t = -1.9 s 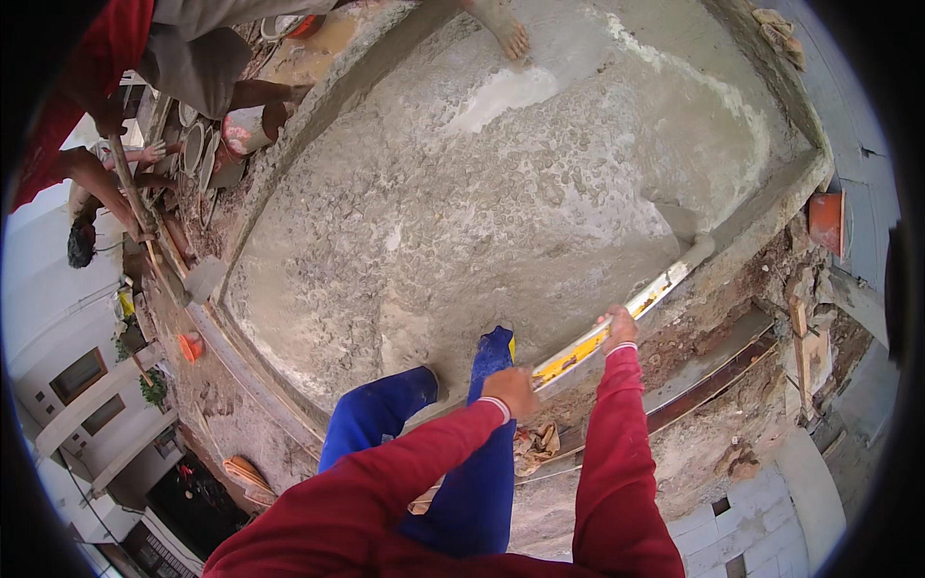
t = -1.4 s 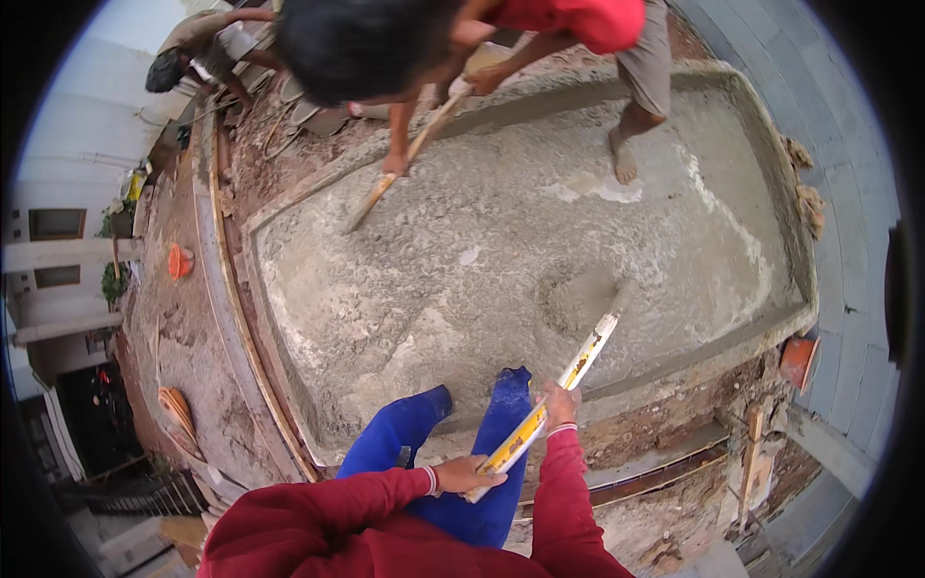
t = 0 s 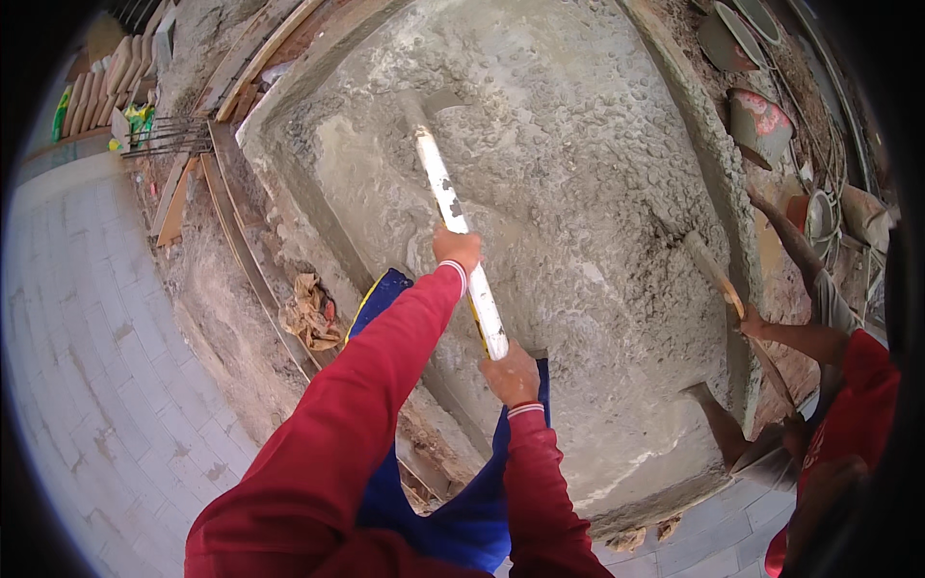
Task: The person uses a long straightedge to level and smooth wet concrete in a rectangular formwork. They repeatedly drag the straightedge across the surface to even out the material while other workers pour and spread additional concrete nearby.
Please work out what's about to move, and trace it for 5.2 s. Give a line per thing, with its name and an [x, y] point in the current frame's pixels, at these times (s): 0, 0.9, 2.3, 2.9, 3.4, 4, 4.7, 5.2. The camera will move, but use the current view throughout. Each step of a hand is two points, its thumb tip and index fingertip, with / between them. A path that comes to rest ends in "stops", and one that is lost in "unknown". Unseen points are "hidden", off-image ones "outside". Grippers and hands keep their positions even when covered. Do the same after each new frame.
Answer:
hoe with white and yellow handle: [451, 211] [407, 171] [381, 213] [457, 296] [383, 185] [528, 336] [384, 238] [523, 350]
left hand: [474, 235]/[458, 232] [427, 188]/[422, 190] [411, 222]/[410, 224] [492, 318]/[477, 313] [410, 198]/[405, 202] [570, 362]/[556, 354] [393, 226]/[393, 229] [552, 362]/[536, 355]
right hand: [487, 361]/[501, 353] [446, 308]/[459, 301] [457, 332]/[472, 322] [525, 436]/[538, 417] [454, 313]/[462, 311] [604, 472]/[614, 457] [456, 340]/[470, 326] [614, 498]/[628, 482]

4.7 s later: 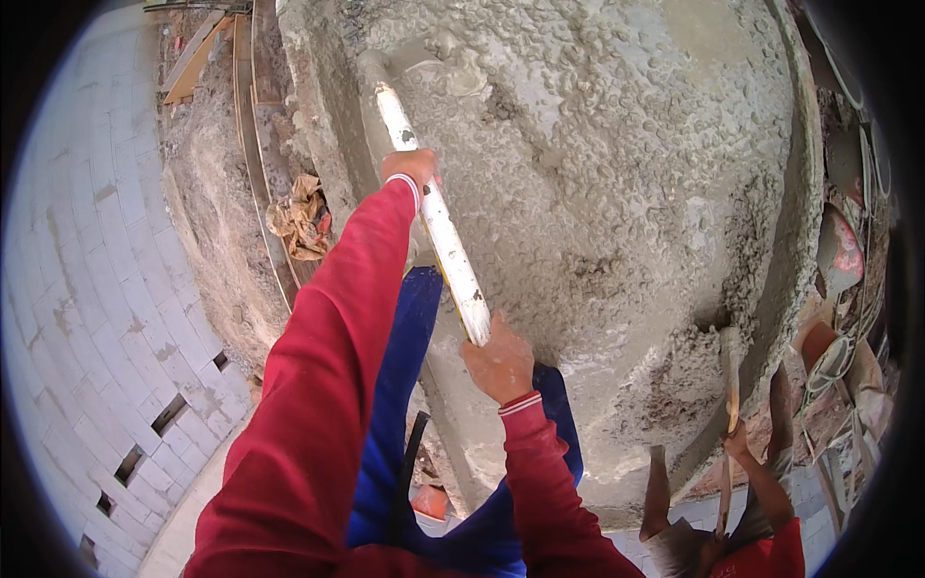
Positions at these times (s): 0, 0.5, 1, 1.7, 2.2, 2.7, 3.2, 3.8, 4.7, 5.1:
hoe with white and yellow handle: [422, 181] [533, 372] [442, 178] [538, 404] [422, 121] [539, 280] [553, 370] [495, 269] [525, 325] [533, 332]
left hand: [437, 165]/[435, 168] [561, 406]/[546, 388] [452, 157]/[448, 158] [573, 437]/[554, 419] [434, 98]/[435, 103] [552, 263]/[549, 264] [585, 412]/[570, 393] [511, 266]/[506, 266] [539, 309]/[534, 304] [550, 319]/[544, 313]
right hand: [469, 343]/[489, 329] [556, 547]/[574, 536] [486, 346]/[506, 333] [572, 566]/[586, 558] [486, 288]/[506, 269] [599, 447]/[617, 430] [578, 526]/[592, 516] [544, 436]/[562, 423] [542, 476]/[561, 462] [567, 482]/[583, 472]

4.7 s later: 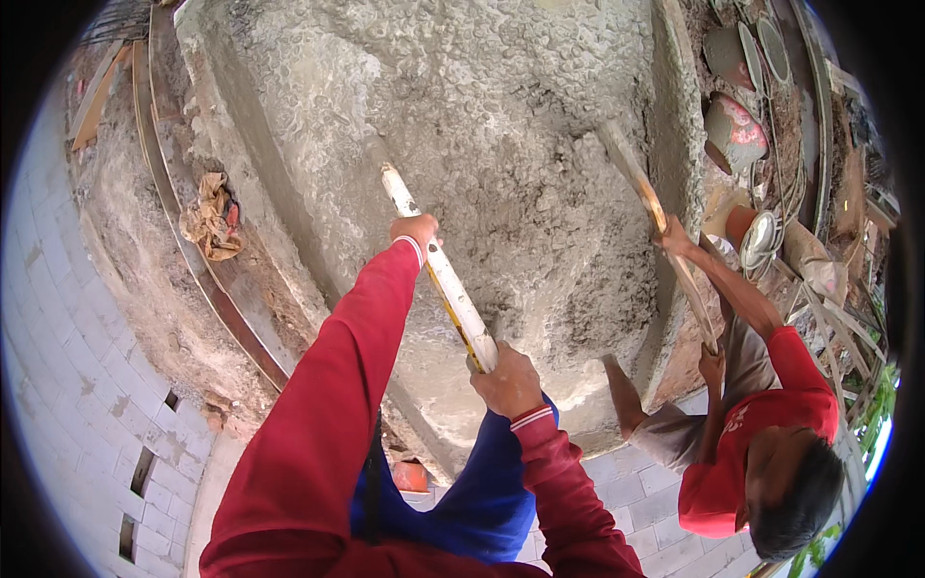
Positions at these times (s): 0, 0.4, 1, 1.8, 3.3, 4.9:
hoe with white and yellow handle: [421, 234] [430, 239] [447, 283] [264, 100] [248, 62] [305, 88]
left hand: [434, 223]/[429, 222] [446, 230]/[440, 228] [481, 323]/[463, 311] [276, 80]/[273, 85] [323, 204]/[310, 194] [383, 236]/[368, 230]
right hand: [479, 373]/[496, 357] [511, 380]/[524, 367] [518, 443]/[529, 431] [300, 216]/[312, 200] [229, 77]/[242, 63] [296, 79]/[309, 75]

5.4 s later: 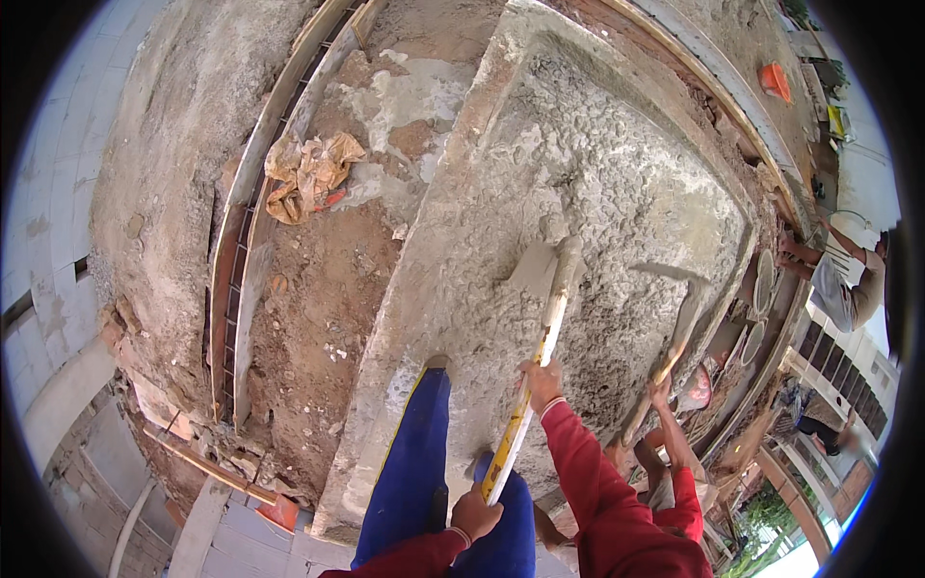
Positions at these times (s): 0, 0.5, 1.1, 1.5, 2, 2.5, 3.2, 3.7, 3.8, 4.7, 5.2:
hoe with white and yellow handle: [543, 354] [572, 221] [565, 203] [557, 182] [536, 174] [505, 147] [547, 324] [591, 195] [591, 201] [590, 222] [506, 335]
left hand: [497, 500]/[482, 485] [553, 343]/[530, 324] [549, 318]/[532, 309] [543, 294]/[535, 288] [558, 141]/[528, 170] [514, 173]/[507, 163] [556, 319]/[552, 318] [605, 201]/[600, 199] [600, 189]/[596, 188] [601, 209]/[596, 208] [530, 358]/[522, 354]
right hand: [524, 361]/[533, 355] [546, 229]/[548, 234] [513, 227]/[515, 227] [515, 196]/[515, 206] [522, 166]/[525, 183] [396, 212]/[400, 260] [487, 422]/[494, 424] [515, 318]/[530, 314] [526, 303]/[536, 301] [526, 319]/[539, 318] [448, 463]/[456, 467]

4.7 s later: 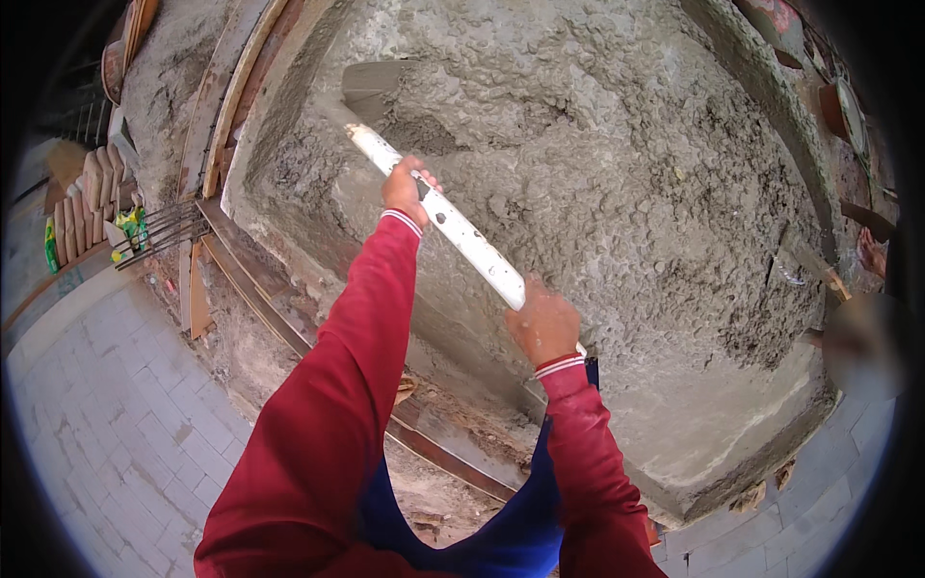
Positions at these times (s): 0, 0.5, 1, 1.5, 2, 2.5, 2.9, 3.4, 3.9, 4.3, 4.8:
hoe with white and yellow handle: [421, 191] [532, 340] [470, 230] [518, 281] [342, 177] [341, 166] [355, 187] [351, 235] [350, 240] [346, 245] [368, 243]
left hand: [416, 160]/[417, 166] [553, 347]/[546, 350] [496, 221]/[492, 224] [458, 448]/[449, 426] [345, 338]/[340, 327] [350, 330]/[345, 319] [353, 360]/[346, 346] [354, 398]/[346, 384] [342, 410]/[334, 396] [367, 406]/[362, 397] [412, 399]/[420, 390]
right hand: [520, 312]/[536, 287] [586, 498]/[602, 493] [531, 390]/[545, 386] [497, 274]/[510, 277] [325, 176]/[334, 174] [326, 163]/[333, 164] [329, 188]/[335, 190] [325, 234]/[332, 233] [326, 235]/[331, 238] [325, 252]/[331, 250] [341, 260]/[362, 256]

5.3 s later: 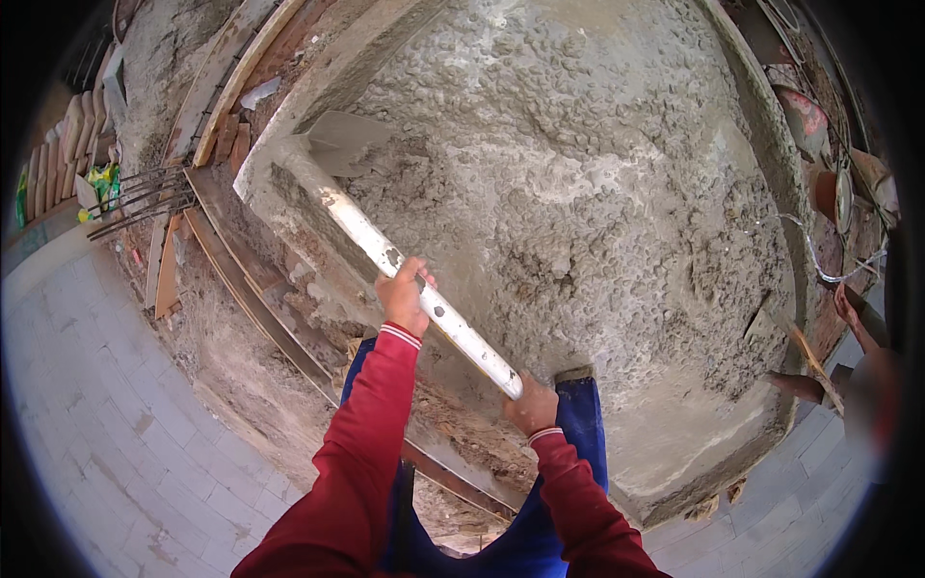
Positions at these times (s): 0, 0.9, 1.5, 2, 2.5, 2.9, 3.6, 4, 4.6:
hoe with white and yellow handle: [400, 269] [505, 332] [556, 341] [443, 246] [359, 234] [392, 251] [444, 295] [466, 280] [633, 375]
left hand: [416, 254]/[409, 257] [536, 343]/[523, 340] [559, 315]/[555, 316] [458, 257]/[433, 245] [378, 237]/[364, 217] [404, 258]/[385, 236] [469, 294]/[455, 287] [471, 260]/[467, 268] [656, 384]/[650, 386]
right hand: [501, 392]/[516, 368] [567, 488]/[582, 469] [627, 474]/[638, 458] [433, 455]/[445, 448] [316, 410]/[320, 410] [335, 429]/[339, 430] [493, 469]/[506, 456] [589, 411]/[599, 395] [657, 517]/[668, 510]

